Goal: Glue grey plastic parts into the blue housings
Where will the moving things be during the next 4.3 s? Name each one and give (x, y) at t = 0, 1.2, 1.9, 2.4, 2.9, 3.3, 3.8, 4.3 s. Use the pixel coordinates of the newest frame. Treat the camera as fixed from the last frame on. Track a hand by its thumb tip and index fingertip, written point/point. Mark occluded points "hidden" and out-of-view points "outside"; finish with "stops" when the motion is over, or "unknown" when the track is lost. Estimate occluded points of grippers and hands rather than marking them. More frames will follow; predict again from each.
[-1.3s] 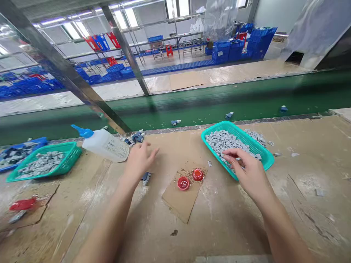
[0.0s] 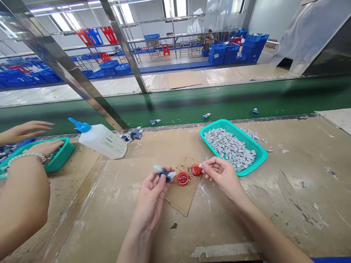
blue housing with grey tip: (164, 174) (186, 173) (194, 176) (170, 139) hidden hidden hidden (96, 122)
blue housing with grey tip: (206, 116) (206, 116) (206, 116) (206, 116) (206, 116) (164, 115) (167, 108) (155, 154)
small grey plastic part: (201, 166) (196, 173) hidden hidden hidden hidden hidden hidden
left hand: (166, 174)/(167, 168) (185, 177)/(184, 168) (194, 180)/(194, 166) (177, 144)/(167, 126) (159, 118)/(158, 107) (160, 121)/(160, 119) (168, 115)/(164, 113) (158, 161)/(149, 165)
right hand: (202, 164)/(204, 168) (199, 170)/(199, 174) (196, 177)/(201, 175) (229, 145)/(227, 143) (220, 148)/(219, 148) (219, 142)/(219, 142) (200, 165)/(200, 167) (197, 167)/(200, 171)

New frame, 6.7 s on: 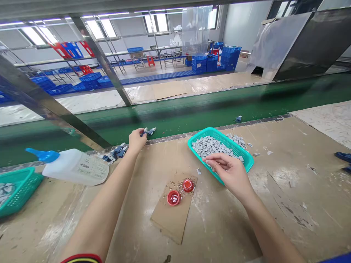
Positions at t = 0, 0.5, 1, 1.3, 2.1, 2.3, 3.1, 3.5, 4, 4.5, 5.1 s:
blue housing with grey tip: (144, 131) (103, 147) (103, 147) (103, 147) (103, 147) (103, 147) (103, 147) hidden hidden hidden hidden
blue housing with grey tip: (151, 132) (150, 172) (148, 187) (152, 189) (170, 203) (171, 205) (149, 180) (158, 133) hidden hidden (100, 148)
blue housing with grey tip: (238, 118) (238, 118) (238, 118) (238, 118) (238, 118) (238, 118) (238, 118) (238, 118) (238, 118) (178, 137) (140, 204)
small grey plastic part: hidden (196, 179) (189, 185) (189, 184) hidden hidden hidden hidden hidden hidden hidden
left hand: (151, 133)/(148, 131) (152, 174)/(152, 166) (151, 190)/(146, 181) (157, 191)/(150, 183) (178, 205)/(172, 199) (180, 209)/(173, 203) (153, 181)/(153, 171) (159, 136)/(160, 129) (182, 125)/(181, 126) (180, 138)/(177, 135) (153, 199)/(148, 190)
right hand: (209, 160)/(205, 160) (197, 176)/(197, 182) (188, 182)/(193, 185) (187, 182)/(193, 185) (176, 196)/(184, 197) (177, 198)/(186, 196) (228, 156)/(226, 154) (217, 168)/(216, 173) (211, 160)/(205, 158) (192, 183)/(192, 186) (190, 183)/(194, 187)

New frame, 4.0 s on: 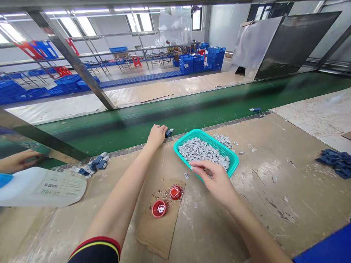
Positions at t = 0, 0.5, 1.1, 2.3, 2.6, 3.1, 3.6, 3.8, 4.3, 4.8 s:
blue housing with grey tip: (169, 132) (154, 148) (92, 247) (151, 237) (117, 223) (73, 239) (64, 243) (66, 238) outside outside
left hand: (168, 129)/(168, 131) (165, 144)/(161, 142) (131, 220)/(127, 209) (176, 224)/(170, 202) (150, 195)/(147, 174) (137, 195)/(139, 184) (138, 196)/(141, 179) (137, 194)/(139, 179) (134, 195)/(137, 180) (137, 197)/(140, 180)
right hand: (196, 167)/(190, 165) (179, 192)/(179, 195) (174, 194)/(180, 197) (170, 218)/(179, 211) (186, 183)/(187, 184) (204, 169)/(209, 169) (203, 166)/(205, 165) (199, 167)/(202, 163) (174, 196)/(181, 194) (173, 197)/(181, 196)

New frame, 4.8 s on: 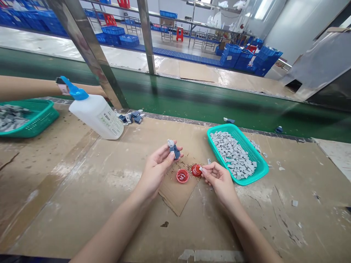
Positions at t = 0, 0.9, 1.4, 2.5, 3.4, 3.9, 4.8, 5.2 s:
blue housing with grey tip: (174, 149) (216, 100) (189, 96) (189, 96) (189, 96) (189, 96) hidden hidden
blue housing with grey tip: (229, 121) (229, 121) hidden (226, 155) (226, 133) (197, 117) (189, 110) (194, 109)
blue housing with grey tip: (279, 130) (279, 130) (279, 130) (279, 130) (279, 130) (279, 130) (279, 130) (239, 126)
small grey plastic part: (201, 169) (205, 164) (200, 164) (222, 159) hidden hidden hidden hidden
left hand: (176, 153)/(176, 142) (189, 114)/(191, 112) (216, 115)/(210, 112) (213, 161)/(211, 156) (203, 142)/(199, 131) (185, 124)/(182, 115) (182, 118)/(180, 113) (207, 116)/(203, 111)
right hand: (201, 168)/(204, 171) (205, 162)/(205, 167) (201, 164)/(201, 166) (227, 160)/(221, 163) (242, 153)/(239, 151) (227, 157)/(229, 156) (238, 153)/(232, 153) (221, 159)/(218, 159)

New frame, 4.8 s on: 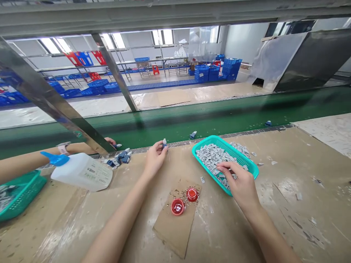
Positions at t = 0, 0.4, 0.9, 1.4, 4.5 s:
blue housing with grey tip: (193, 134) (186, 140) (174, 150) (171, 218) (167, 128)
small grey plastic part: hidden (204, 179) (195, 192) (198, 194) hidden
left hand: (168, 146)/(166, 141) (191, 135)/(187, 131) (177, 147)/(178, 144) (175, 217)/(164, 209) (171, 135)/(171, 129)
right hand: (222, 167)/(218, 168) (207, 179)/(206, 179) (195, 190)/(198, 194) (199, 191)/(203, 197) (225, 168)/(223, 164)

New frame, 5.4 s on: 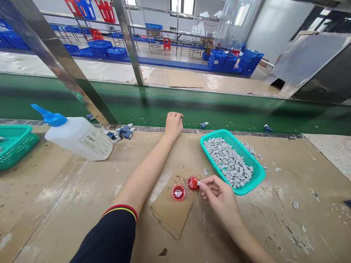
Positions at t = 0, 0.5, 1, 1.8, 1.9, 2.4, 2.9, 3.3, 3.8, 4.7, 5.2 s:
blue housing with grey tip: (166, 113) (152, 119) (152, 119) (152, 119) (152, 119) (152, 119) (152, 119) (152, 119) (152, 119) hidden hidden
blue housing with grey tip: (203, 125) (203, 125) (189, 123) (187, 134) (192, 148) (210, 168) (213, 175) (218, 175) (220, 176) (224, 181) (223, 181)
small grey plastic part: (199, 183) (196, 183) (199, 181) (206, 179) (213, 176) (217, 172) hidden hidden hidden hidden hidden
left hand: (180, 119)/(184, 118) (183, 120)/(186, 118) (191, 124)/(191, 122) (190, 138)/(187, 133) (194, 152)/(189, 146) (211, 178)/(202, 165) (215, 184)/(206, 172) (216, 181)/(217, 178) (208, 177)/(219, 176) (206, 179)/(223, 180) (211, 182)/(224, 181)
right hand: (199, 184)/(199, 188) (196, 182)/(199, 187) (200, 180)/(202, 186) (209, 179)/(209, 182) (215, 177)/(213, 179) (221, 172)/(218, 176) (216, 177)/(217, 175) (221, 178)/(217, 176) (222, 176)/(214, 171) (223, 180)/(220, 177) (225, 184)/(224, 178)

